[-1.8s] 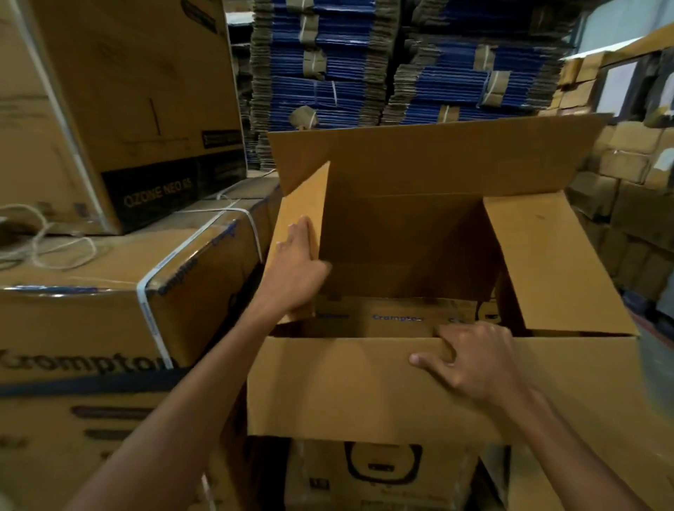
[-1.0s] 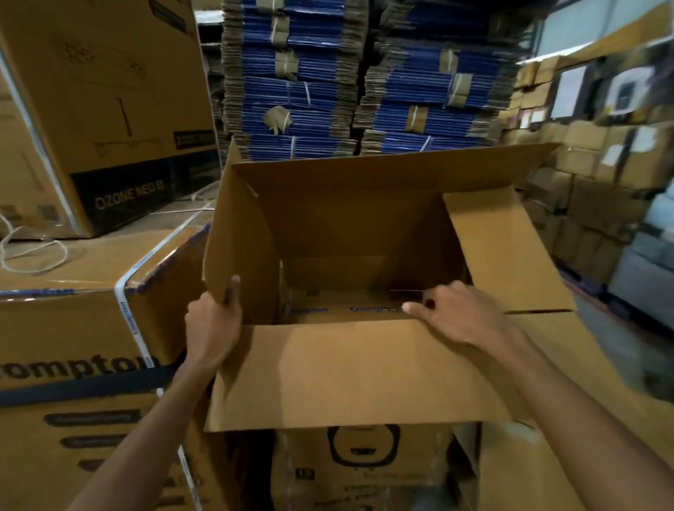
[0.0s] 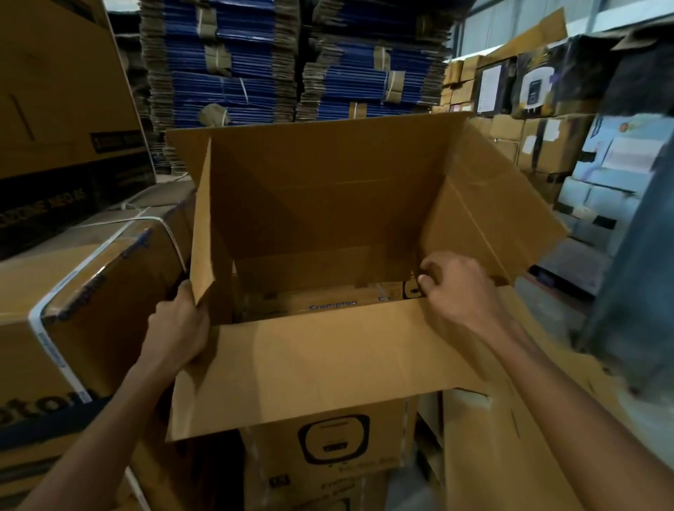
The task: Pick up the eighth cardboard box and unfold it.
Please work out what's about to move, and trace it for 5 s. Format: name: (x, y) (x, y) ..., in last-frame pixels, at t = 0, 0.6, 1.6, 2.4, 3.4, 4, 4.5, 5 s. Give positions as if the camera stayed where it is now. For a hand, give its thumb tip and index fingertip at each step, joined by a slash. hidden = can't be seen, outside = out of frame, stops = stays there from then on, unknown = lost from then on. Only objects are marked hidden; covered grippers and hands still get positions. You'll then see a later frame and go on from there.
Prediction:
brown Crompton ceiling fan cardboard box: (337, 274) (358, 250) (361, 246) (383, 254) (411, 290) (380, 249) (333, 279) (341, 315)
left hand: (203, 287)/(196, 284) (252, 249)/(258, 268) (276, 270)/(280, 290) (284, 280)/(287, 304) (367, 385)/(371, 308) (342, 219)/(343, 245) (276, 286)/(268, 294) (275, 345)/(274, 349)
right hand: (423, 277)/(423, 264) (389, 336)/(390, 337) (468, 235)/(483, 252) (532, 240)/(547, 244) (467, 241)/(472, 216) (360, 288)/(348, 294) (420, 327)/(410, 328) (422, 353)/(413, 357)

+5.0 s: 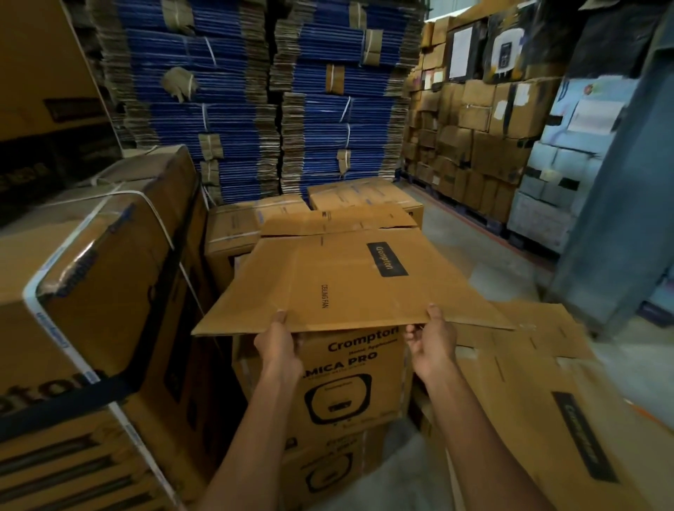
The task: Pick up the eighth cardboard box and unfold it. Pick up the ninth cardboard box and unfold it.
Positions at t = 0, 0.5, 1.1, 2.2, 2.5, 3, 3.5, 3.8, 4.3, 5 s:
brown Crompton ceiling fan cardboard box: (348, 276) (376, 275) (568, 302) (555, 426) (553, 424) (532, 383) stops
left hand: (285, 310)/(282, 315) (313, 310)/(311, 310) (528, 335)/(504, 330) outside outside outside outside outside outside outside
right hand: (427, 306)/(418, 311) (472, 301)/(462, 303) outside outside outside outside outside outside outside outside

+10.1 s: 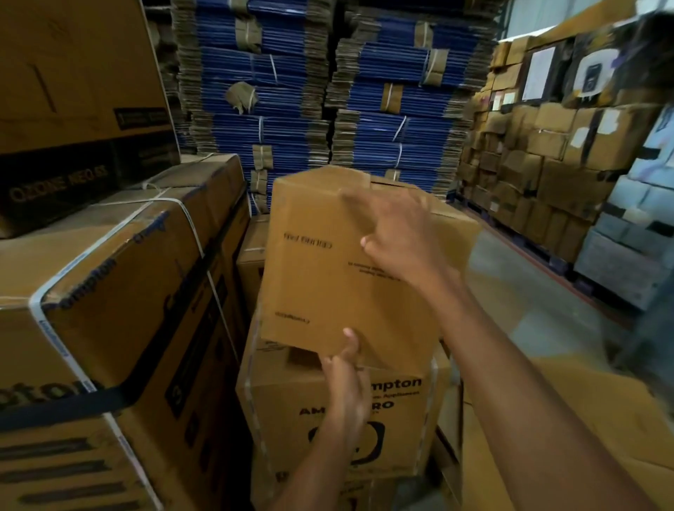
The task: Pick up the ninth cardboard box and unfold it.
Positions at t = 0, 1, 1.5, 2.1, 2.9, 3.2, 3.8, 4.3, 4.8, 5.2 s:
brown Crompton ceiling fan cardboard box: (353, 269) (362, 279) (356, 277) (357, 279) (361, 282) (356, 282) (361, 284) (365, 290) (366, 289) (352, 278)
left hand: (360, 321)/(338, 315) (345, 235)/(345, 230) (345, 252)/(348, 252) (365, 258)/(350, 248) (418, 260)/(387, 215) (414, 244)/(389, 183) (418, 264)/(418, 231) (397, 298)/(387, 297) (350, 223)/(351, 218) (225, 224)/(230, 219)
right hand: (360, 229)/(342, 175) (343, 315)/(341, 282) (349, 258)/(354, 250) (366, 222)/(368, 222) (378, 200)/(385, 201) (397, 184)/(397, 202) (398, 264)/(396, 264) (379, 305)/(375, 275) (382, 308)/(380, 290) (384, 305)/(374, 290)

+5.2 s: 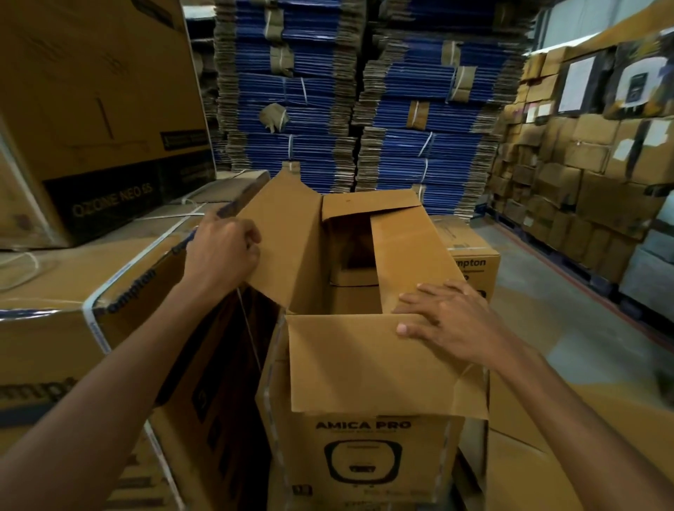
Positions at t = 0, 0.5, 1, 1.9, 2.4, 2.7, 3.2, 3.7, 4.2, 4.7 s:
brown Crompton ceiling fan cardboard box: (369, 295) (384, 311) (414, 298) (437, 296) (433, 293) (431, 297) (432, 308) (424, 299) (412, 303) (416, 299)
left hand: (252, 240)/(256, 236) (322, 312)/(350, 280) (378, 307)/(372, 268) (382, 273)/(347, 288) (273, 246)/(248, 265) (310, 258)/(273, 251) (295, 277)/(271, 245) (293, 279)/(266, 243) (295, 278)/(269, 243) (290, 268)/(274, 256)
right hand: (398, 323)/(391, 307) (440, 301)/(422, 301) (445, 324)/(441, 294) (397, 296)/(408, 299) (399, 303)/(411, 301) (399, 305)/(413, 304) (384, 270)/(389, 270) (382, 221)/(388, 185) (379, 247)/(380, 216) (382, 254)/(384, 251)

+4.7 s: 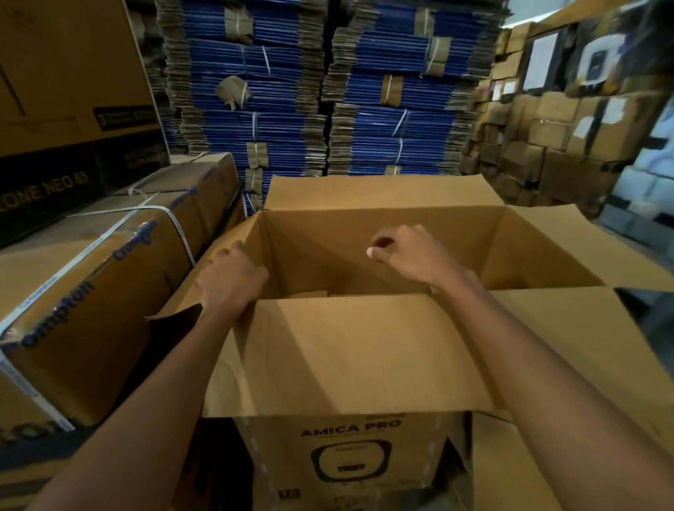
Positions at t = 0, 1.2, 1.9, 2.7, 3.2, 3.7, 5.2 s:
brown Crompton ceiling fan cardboard box: (405, 295) (396, 287) (374, 251) (381, 302) (375, 287) (380, 291) (377, 263)
left hand: (262, 268)/(243, 255) (273, 385)/(270, 373) (252, 280)/(222, 268) (282, 350)/(253, 334) (266, 293)/(218, 273) (277, 288)/(246, 249) (301, 271)/(284, 218)
right hand: (368, 248)/(370, 244) (520, 373)/(531, 357) (531, 255)/(544, 243) (493, 328)/(506, 318) (498, 259)/(518, 244) (386, 314)/(388, 301) (374, 322)/(390, 313)

